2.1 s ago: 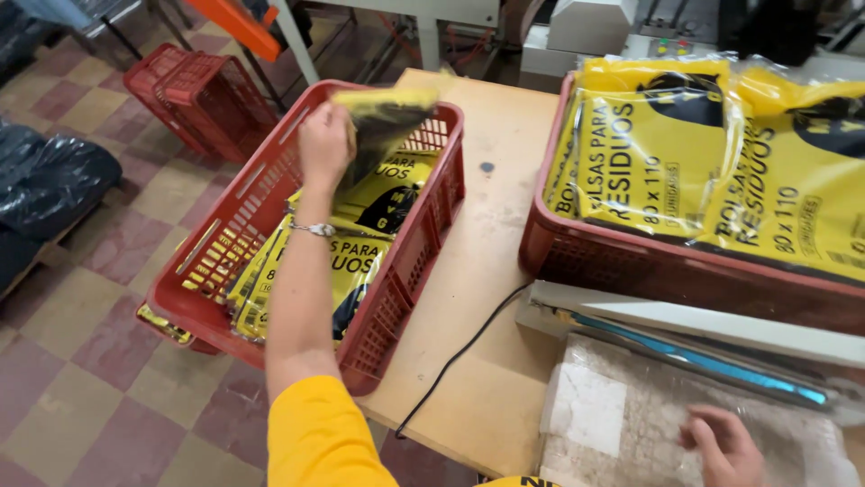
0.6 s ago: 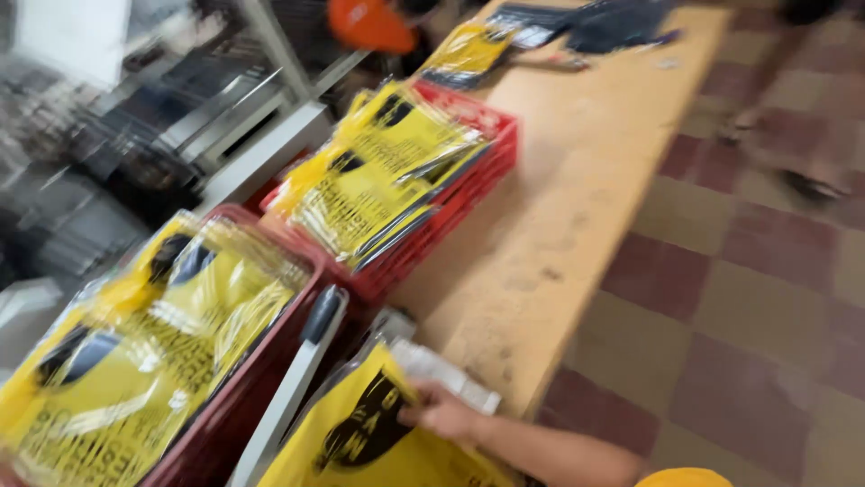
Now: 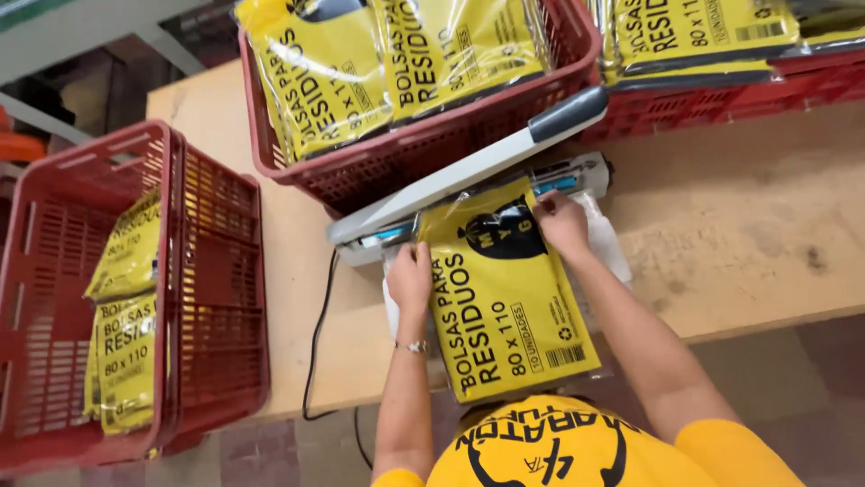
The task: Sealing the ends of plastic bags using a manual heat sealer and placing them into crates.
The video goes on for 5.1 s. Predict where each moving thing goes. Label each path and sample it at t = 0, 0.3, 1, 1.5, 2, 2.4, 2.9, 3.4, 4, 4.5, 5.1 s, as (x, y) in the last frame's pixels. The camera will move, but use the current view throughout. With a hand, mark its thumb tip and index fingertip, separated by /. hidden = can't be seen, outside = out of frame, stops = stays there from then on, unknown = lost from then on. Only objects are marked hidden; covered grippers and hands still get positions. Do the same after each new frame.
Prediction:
yellow pack of garbage bags: (507, 291) (491, 303) (493, 299) (493, 295) (493, 296) (495, 304) (492, 302) (491, 302) (491, 301) (495, 294) (511, 295)
grey heat sealer lever with dark grip: (473, 169) (473, 169) (473, 169) (473, 169) (472, 177) (470, 201) (470, 198) (470, 199) (471, 198) (472, 182) (472, 172)
left hand: (425, 245)/(421, 255) (416, 243)/(412, 252) (405, 239)/(401, 246) (404, 235)/(402, 243) (405, 238)/(403, 245) (408, 238)/(406, 248) (437, 266)/(410, 274) (443, 267)/(413, 272) (443, 265)/(415, 270) (444, 262)/(414, 267) (460, 277)/(446, 270)
right hand: (529, 209)/(533, 204) (528, 227)/(530, 223) (531, 203)/(530, 192) (534, 194)/(535, 186) (464, 154)/(478, 152) (474, 169)/(493, 168) (464, 175)/(492, 176) (464, 185)/(491, 175) (463, 184)/(493, 176) (479, 160)/(473, 158) (551, 285)/(571, 252)

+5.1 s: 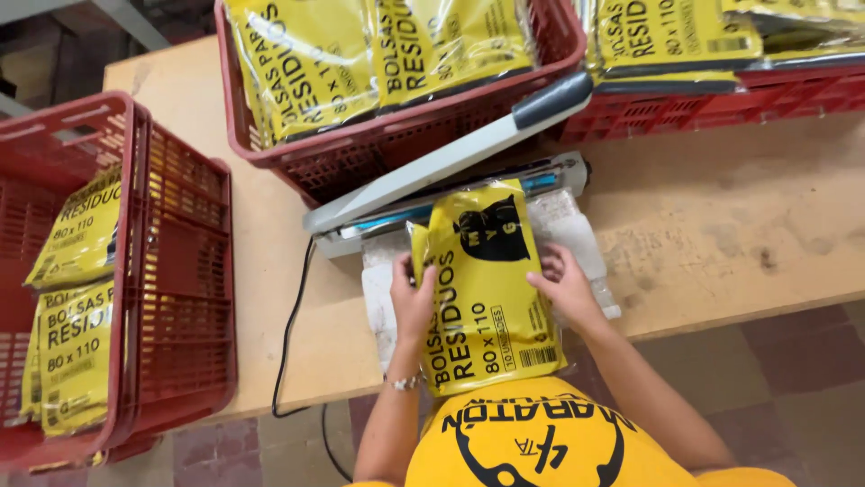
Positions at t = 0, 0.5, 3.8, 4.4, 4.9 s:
yellow pack of garbage bags: (487, 287) (527, 280) hidden hidden hidden
yellow pack of garbage bags: (76, 357) (76, 357) outside (429, 292) (485, 293)
left hand: (437, 269)/(423, 261) (446, 254)/(454, 266) outside (360, 264)/(357, 257) (415, 235)/(424, 240)
right hand: (525, 278)/(544, 247) (559, 300)/(565, 290) (440, 306)/(435, 307) (492, 268)/(492, 238) (533, 205)/(529, 207)

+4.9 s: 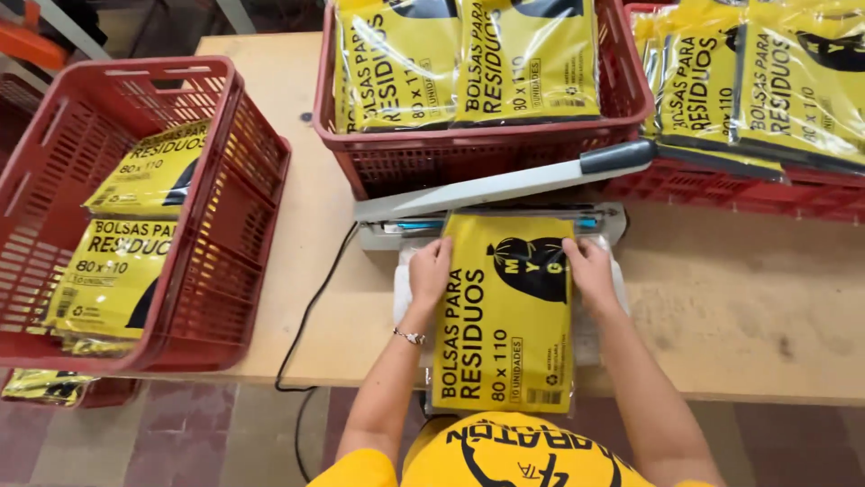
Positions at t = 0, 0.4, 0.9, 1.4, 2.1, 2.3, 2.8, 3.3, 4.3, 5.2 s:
grey heat sealer lever with dark grip: (507, 184) (507, 184) (507, 184) (507, 184) (501, 208) (495, 212) (498, 209) (501, 211) (500, 209) (513, 188)
left hand: (450, 242)/(456, 250) (434, 241)/(428, 251) (425, 239)/(420, 247) (426, 240)/(419, 249) (428, 235)/(425, 246) (427, 236)/(424, 248) (446, 240)/(430, 249) (445, 243)/(430, 251) (466, 254)/(431, 244) (485, 253)/(477, 251)
right hand: (567, 239)/(563, 241) (553, 224)/(556, 224) (552, 229)/(554, 225) (555, 225)/(557, 218) (495, 186)/(512, 186) (494, 192)/(511, 196) (489, 196)/(506, 191) (490, 197)/(507, 192) (503, 187)/(509, 185) (562, 333)/(574, 304)

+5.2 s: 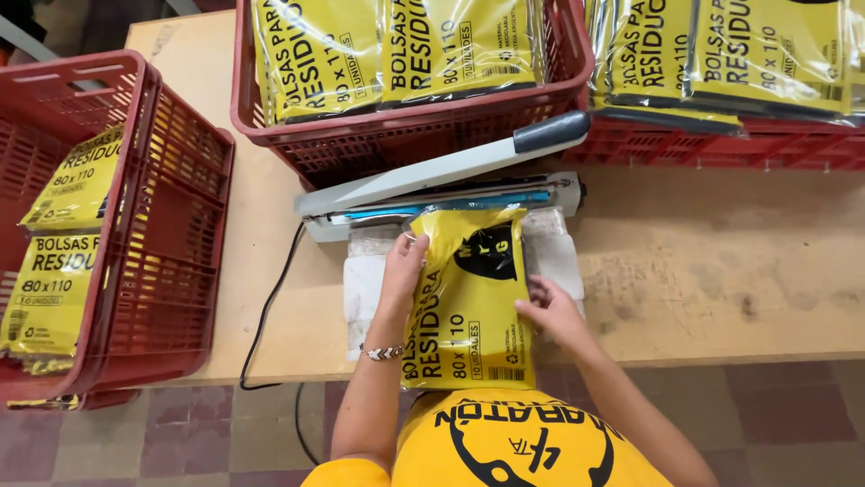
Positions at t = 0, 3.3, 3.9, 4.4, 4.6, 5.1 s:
yellow pack of garbage bags: (51, 294) (2, 156) outside (419, 285) (443, 311) (455, 303)
left hand: (428, 237)/(425, 234) (6, 144)/(32, 152) (39, 155)/(87, 187) (328, 248)/(275, 214) (393, 247)/(397, 245) (386, 224)/(384, 227)
right hand: (514, 310)/(529, 279) (435, 224)/(431, 227) (198, 326)/(220, 216) (468, 256)/(479, 236) (494, 251)/(505, 236) (516, 213)/(519, 212)

